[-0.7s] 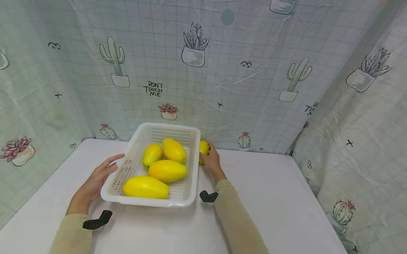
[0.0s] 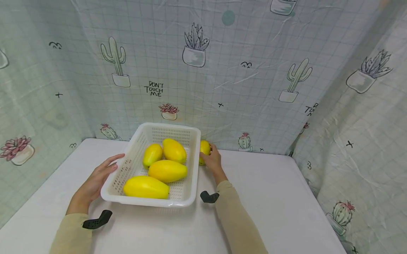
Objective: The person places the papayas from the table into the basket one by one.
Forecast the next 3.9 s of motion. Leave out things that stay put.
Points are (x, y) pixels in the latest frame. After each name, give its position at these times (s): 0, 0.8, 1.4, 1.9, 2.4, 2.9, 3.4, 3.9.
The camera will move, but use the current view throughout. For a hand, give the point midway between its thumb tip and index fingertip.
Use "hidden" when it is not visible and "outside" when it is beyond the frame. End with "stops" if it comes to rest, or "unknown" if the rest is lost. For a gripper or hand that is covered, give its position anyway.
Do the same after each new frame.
right hand: (203, 148) (205, 148) (206, 148) (208, 147) (210, 146) stops

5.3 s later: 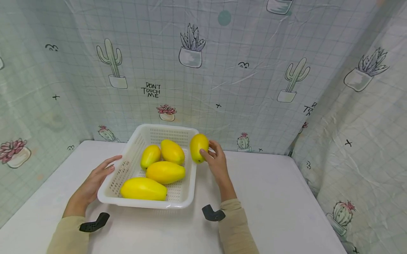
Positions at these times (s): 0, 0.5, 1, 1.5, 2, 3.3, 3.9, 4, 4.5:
yellow papaya: (199, 147) (197, 147) (196, 147) (194, 148) (193, 148) (181, 162) stops

